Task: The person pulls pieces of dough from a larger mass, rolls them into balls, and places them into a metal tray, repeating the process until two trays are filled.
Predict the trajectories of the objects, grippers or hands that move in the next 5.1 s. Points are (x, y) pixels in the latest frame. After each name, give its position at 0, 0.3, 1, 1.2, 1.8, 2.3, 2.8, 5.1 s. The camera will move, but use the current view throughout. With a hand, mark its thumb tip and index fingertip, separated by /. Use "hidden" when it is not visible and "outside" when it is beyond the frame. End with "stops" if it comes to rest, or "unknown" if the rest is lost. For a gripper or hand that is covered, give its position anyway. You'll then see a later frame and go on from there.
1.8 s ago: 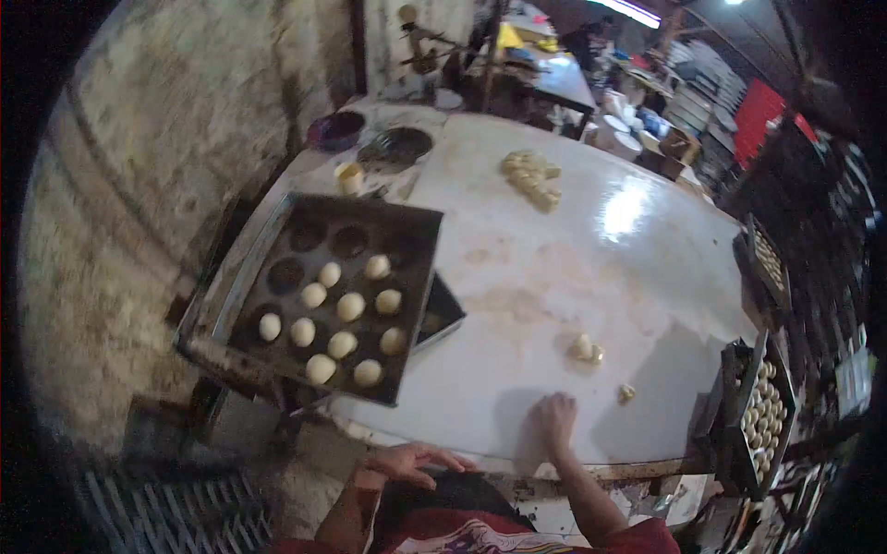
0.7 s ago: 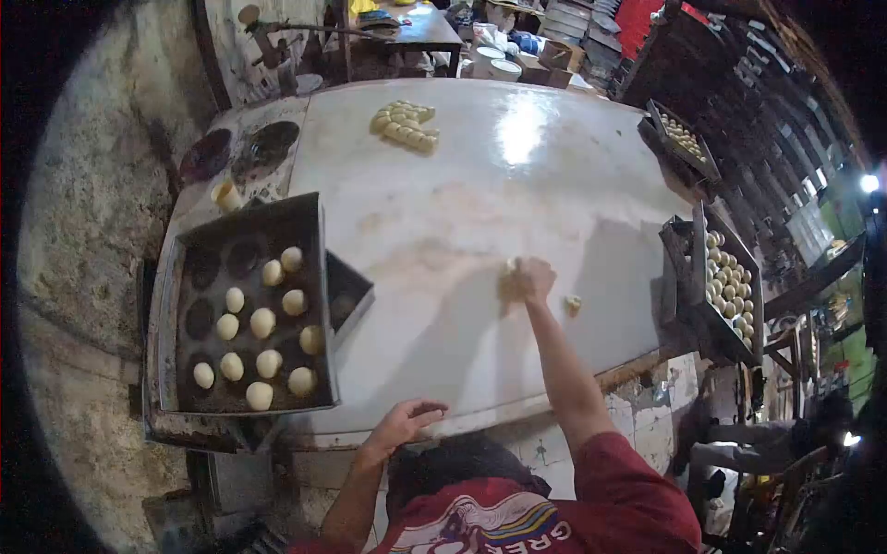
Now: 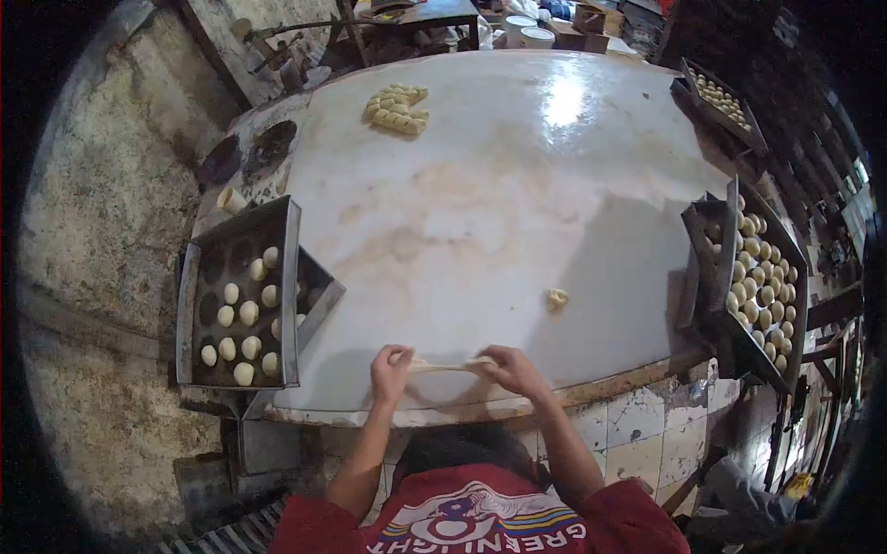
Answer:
large segmented dough mass: (396, 109) (396, 109) (396, 109) (396, 109) (396, 109) (396, 109) (396, 109) (377, 106)
small dough ball: (417, 364) (376, 344) (434, 346) (398, 374) (379, 340) (278, 393) (210, 376) (219, 374)
small dough ball: (480, 364) (506, 342) hidden hidden hidden hidden (202, 288) (247, 287)
left hand: (411, 355)/(400, 346) (386, 339)/(372, 330) (435, 335)/(430, 338) (400, 366)/(397, 364) (377, 341)/(372, 340) (245, 413)/(243, 392) (181, 401)/(184, 381) (368, 360)/(365, 355)
right hand: (482, 368)/(478, 357) (495, 334)/(506, 318) (456, 330)/(460, 322) (497, 365)/(496, 357) (503, 329)/(503, 322) (457, 385)/(454, 371) (193, 302)/(197, 279) (375, 88)/(368, 85)

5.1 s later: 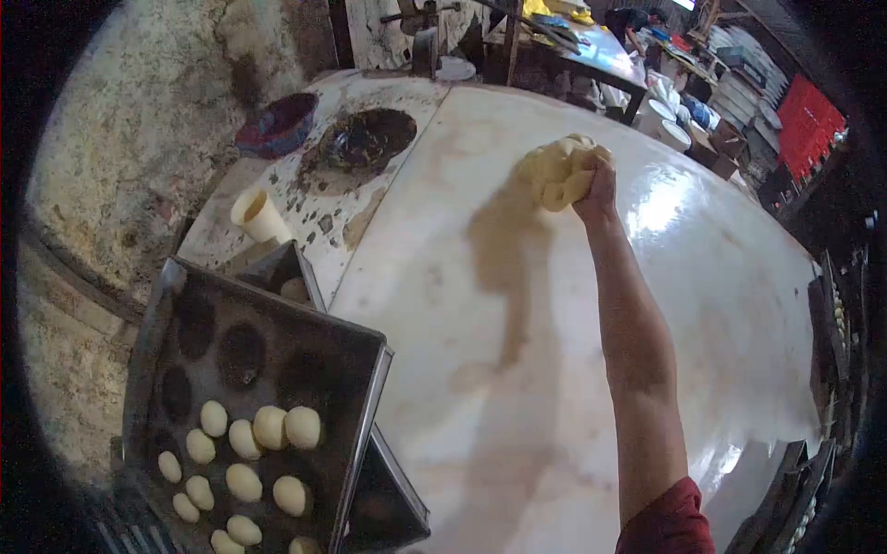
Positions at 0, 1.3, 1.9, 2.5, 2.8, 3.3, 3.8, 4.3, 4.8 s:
large segmented dough mass: (563, 172) (623, 450) stops
small dough ball: hidden (540, 475) outside outside outside outside outside (178, 447) (178, 447)
small dough ball: hidden hidden outside outside hidden hidden hidden (262, 374) (326, 383)
left hand: outside (542, 481)/(524, 456) outside outside outside outside outside unknown

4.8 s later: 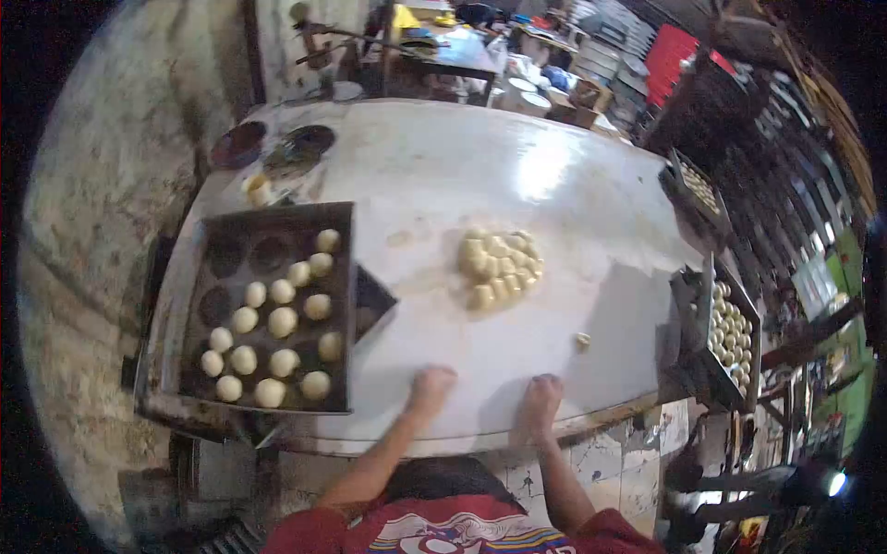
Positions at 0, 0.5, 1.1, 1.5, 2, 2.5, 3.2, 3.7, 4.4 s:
small dough ball: hidden (501, 326) (431, 388) (429, 394) (460, 407) (462, 395) (273, 348) (222, 307) (222, 307)
small dough ball: hidden hidden (445, 389) (529, 403) (529, 397) hidden hidden (267, 264) (265, 273)
left hand: (453, 380)/(453, 374) (508, 320)/(492, 317) (437, 386)/(433, 378) (443, 392)/(426, 380) (468, 402)/(461, 400) (469, 391)/(464, 393) (270, 358)/(272, 341) (220, 427)/(256, 392) (512, 313)/(499, 304)
right hand: (530, 384)/(533, 379) (535, 387)/(538, 380) (451, 394)/(451, 381) (525, 404)/(534, 391) (530, 396)/(531, 385) (531, 379)/(534, 371) (507, 392)/(512, 376) (277, 260)/(278, 240) (545, 394)/(548, 389)

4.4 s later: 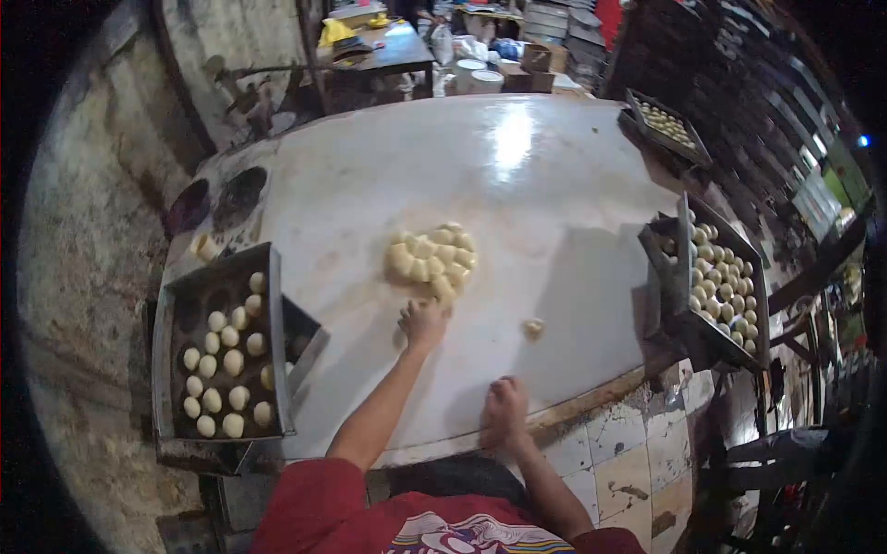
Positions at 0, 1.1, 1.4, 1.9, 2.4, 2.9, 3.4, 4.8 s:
small dough ball: (441, 298) (389, 413) (412, 361) (378, 362) (379, 377) (388, 371) (384, 367) (176, 426)
small dough ball: hidden (499, 392) (485, 348) hidden hidden hidden hidden (158, 378)
left hand: (447, 311)/(434, 304) (377, 421)/(360, 400) (406, 359)/(399, 361) (373, 355)/(369, 357) (375, 381)/(367, 378) (366, 391)/(361, 384) (363, 382)/(360, 380) (145, 459)/(143, 440)
right hand: (493, 393)/(495, 387) (488, 393)/(498, 376) (469, 349)/(479, 335) (491, 337)/(490, 329) (499, 347)/(501, 345) (488, 359)/(495, 358) (491, 357)/(495, 353) (135, 409)/(132, 388)

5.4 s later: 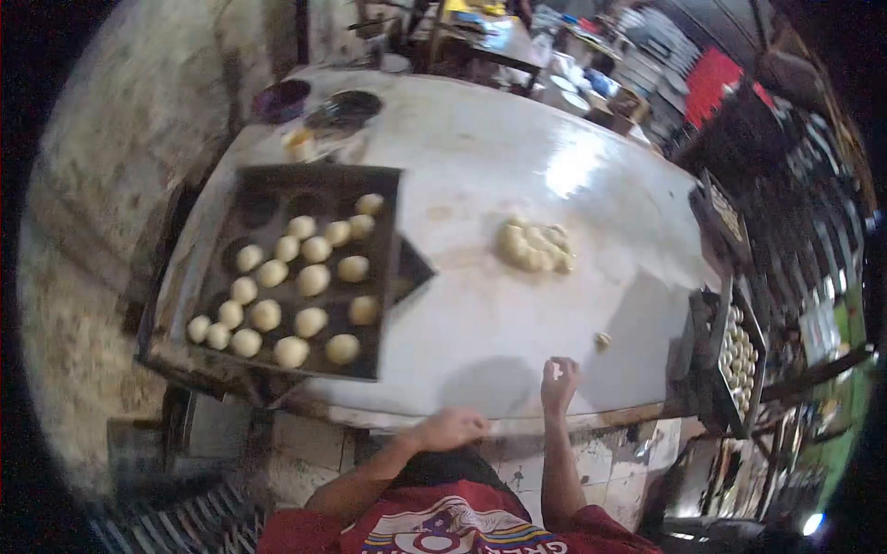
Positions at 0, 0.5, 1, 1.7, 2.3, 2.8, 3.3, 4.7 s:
large segmented dough mass: (536, 247) (536, 247) (539, 245) (536, 265) (542, 266) (531, 259) stops
small dough ball: hidden hidden (566, 255) (499, 389) (480, 393) (473, 361) (487, 369) (499, 349)
small dough ball: hidden hidden hidden (539, 328) (567, 332) (585, 380) hidden hidden
small dough ball: hidden hidden hidden hidden hidden (569, 356) hidden (457, 259)
left hand: (482, 434)/(482, 429) (574, 285)/(555, 276) (487, 396)/(461, 367) (513, 384)/(500, 375) (497, 393)/(485, 383) (480, 342)/(469, 332) (495, 371)/(489, 368) (499, 340)/(495, 342)
right hand: (547, 365)/(551, 362) (566, 378)/(570, 372) (563, 253)/(567, 254) (511, 389)/(503, 376) (558, 328)/(564, 320) (581, 383)/(584, 374) (571, 334)/(576, 331) (557, 345)/(562, 341)

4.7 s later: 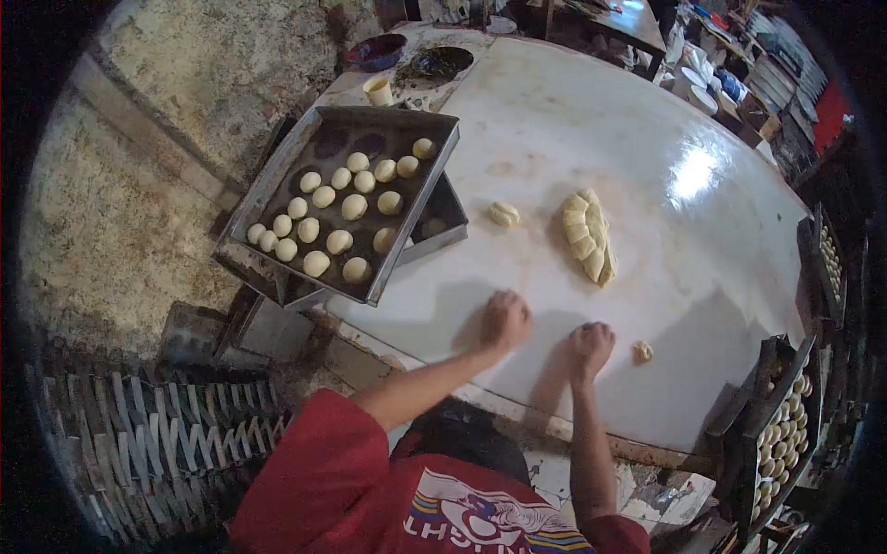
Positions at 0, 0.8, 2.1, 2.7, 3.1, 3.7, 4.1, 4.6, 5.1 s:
small dough ball: (517, 319) (282, 208) (288, 190) stops
small dough ball: hidden (515, 347) (270, 213) stops
small dough ball: (503, 215) (503, 215) (515, 245) (456, 337) (511, 341) (495, 347) (504, 332) (413, 341) (279, 160)
small dough ball: hidden hidden (615, 298) (577, 394) (550, 360) (565, 379) (505, 323) (396, 223) (294, 130)
left hand: (519, 308)/(514, 309) (271, 219)/(275, 206) (520, 244)/(515, 231) (468, 343)/(464, 327) (515, 336)/(513, 334) (504, 337)/(498, 334) (507, 323)/(503, 324) (395, 345)/(419, 338) (285, 163)/(284, 150)
right hand: (585, 336)/(591, 334) (498, 344)/(512, 328) (609, 299)/(617, 296) (591, 383)/(601, 377) (552, 355)/(557, 348) (564, 371)/(570, 362) (570, 344)/(576, 340) (569, 366)/(580, 358) (297, 140)/(309, 118)

